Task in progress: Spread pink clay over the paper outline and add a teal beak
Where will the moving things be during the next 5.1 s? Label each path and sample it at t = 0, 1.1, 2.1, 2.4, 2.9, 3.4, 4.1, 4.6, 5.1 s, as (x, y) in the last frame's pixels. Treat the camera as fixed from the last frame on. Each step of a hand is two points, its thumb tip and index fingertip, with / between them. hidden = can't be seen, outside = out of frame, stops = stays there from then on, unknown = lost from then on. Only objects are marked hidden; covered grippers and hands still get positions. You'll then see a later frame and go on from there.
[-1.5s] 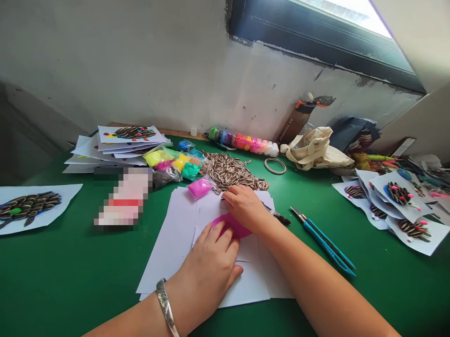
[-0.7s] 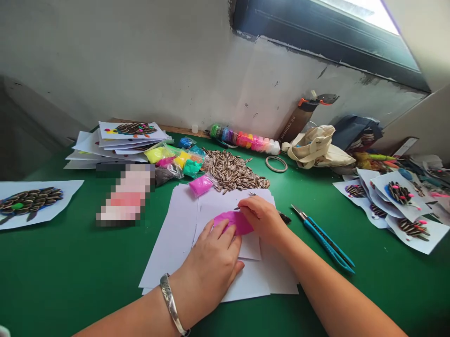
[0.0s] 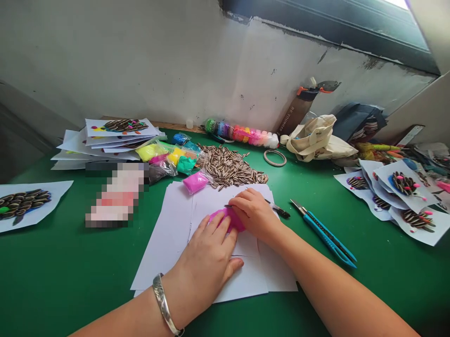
right hand: (233, 205)/(230, 210) (236, 204)/(230, 209) (235, 207)/(231, 213) (235, 207)/(231, 212) (231, 208)/(228, 213) (232, 207)/(228, 212) (241, 209)/(240, 214) stops

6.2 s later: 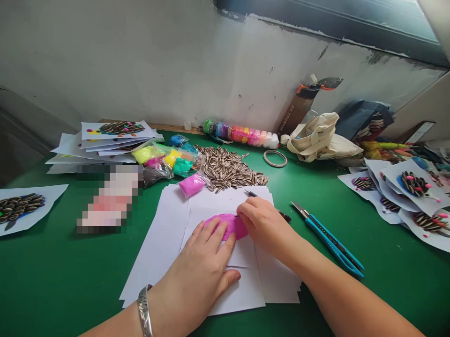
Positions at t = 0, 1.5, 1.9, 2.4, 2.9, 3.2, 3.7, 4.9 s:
flattened pink clay piece: (226, 227) (228, 227) (228, 227) (222, 219) stops
small white paper with drawn outline: (220, 236) (220, 236) (221, 237) (214, 228) stops
left hand: (231, 268)/(237, 234) (231, 266)/(237, 234) (232, 267)/(237, 235) (227, 257)/(231, 226) stops
right hand: (246, 212)/(242, 220) (239, 213)/(242, 216) (243, 213)/(244, 216) (250, 214)/(235, 212) (247, 219)/(232, 218) (252, 223)/(239, 222) (258, 228)/(246, 231) (253, 228)/(239, 230)

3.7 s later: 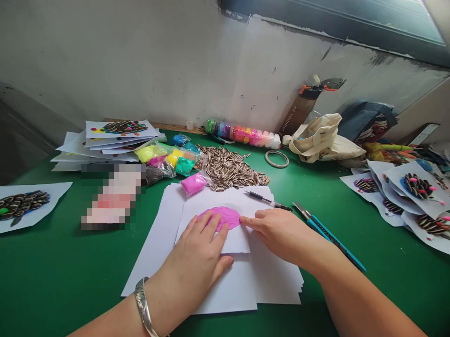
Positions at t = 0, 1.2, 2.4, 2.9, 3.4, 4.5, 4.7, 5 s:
left hand: (224, 255)/(230, 226) (225, 255)/(230, 225) (225, 255)/(230, 225) (225, 255)/(230, 225) (225, 255)/(230, 225) (230, 261)/(234, 229) (234, 265)/(235, 231) (234, 265)/(235, 235)
right hand: (259, 228)/(248, 230) (255, 227)/(240, 229) (263, 234)/(240, 228) (262, 230)/(240, 224) (261, 228)/(241, 223) (244, 216)/(234, 215) (242, 221)/(227, 215) (233, 223)/(220, 216)

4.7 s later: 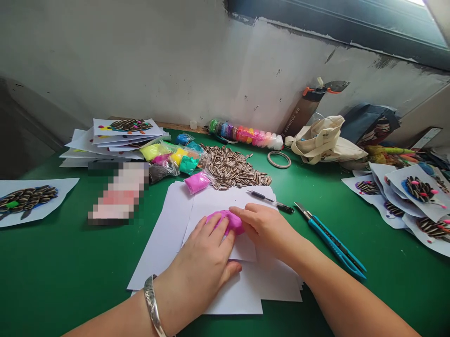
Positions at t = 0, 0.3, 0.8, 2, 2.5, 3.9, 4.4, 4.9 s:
left hand: (236, 262)/(237, 229) (236, 262)/(237, 233) (235, 262)/(236, 234) (236, 263)/(237, 228) (234, 262)/(237, 228) (233, 262)/(237, 228) (235, 259)/(239, 226) (228, 239)/(235, 226)
right hand: (245, 220)/(230, 213) (235, 221)/(223, 215) (237, 219)/(221, 213) (244, 223)/(228, 217) (246, 223)/(230, 216) (251, 225)/(233, 218) (246, 223)/(242, 228) (249, 226)/(244, 228)

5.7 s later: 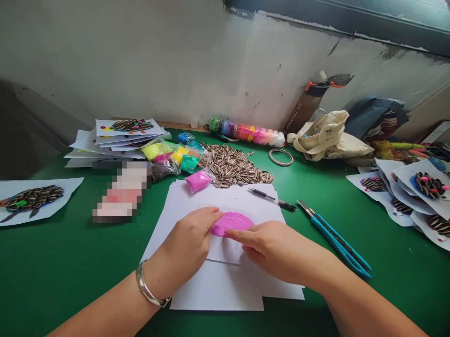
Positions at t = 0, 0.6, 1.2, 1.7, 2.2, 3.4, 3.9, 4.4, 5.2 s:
left hand: (206, 223)/(224, 213) (197, 217)/(215, 209) (196, 225)/(214, 229) (197, 225)/(214, 232) (198, 225)/(215, 228) stops
right hand: (250, 246)/(223, 234) (244, 245)/(217, 231) (237, 247)/(219, 235) (240, 246)/(221, 236) (241, 249)/(223, 240) (250, 241)/(225, 231) (249, 236)/(226, 224) (248, 231)/(228, 215) (255, 223)/(235, 213)

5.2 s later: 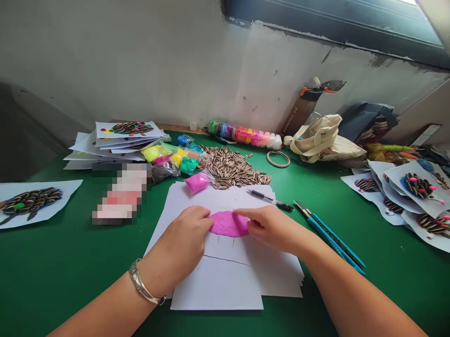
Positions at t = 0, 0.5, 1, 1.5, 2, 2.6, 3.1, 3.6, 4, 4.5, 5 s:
right hand: (254, 223)/(235, 214) (266, 229)/(240, 217) (270, 232)/(245, 225) (271, 228)/(250, 224) (268, 232)/(250, 231) (271, 233)/(254, 233) (270, 233)/(250, 229) (277, 238)/(254, 233) (279, 238)/(248, 225) (278, 243)/(254, 237) (281, 243)/(253, 237)

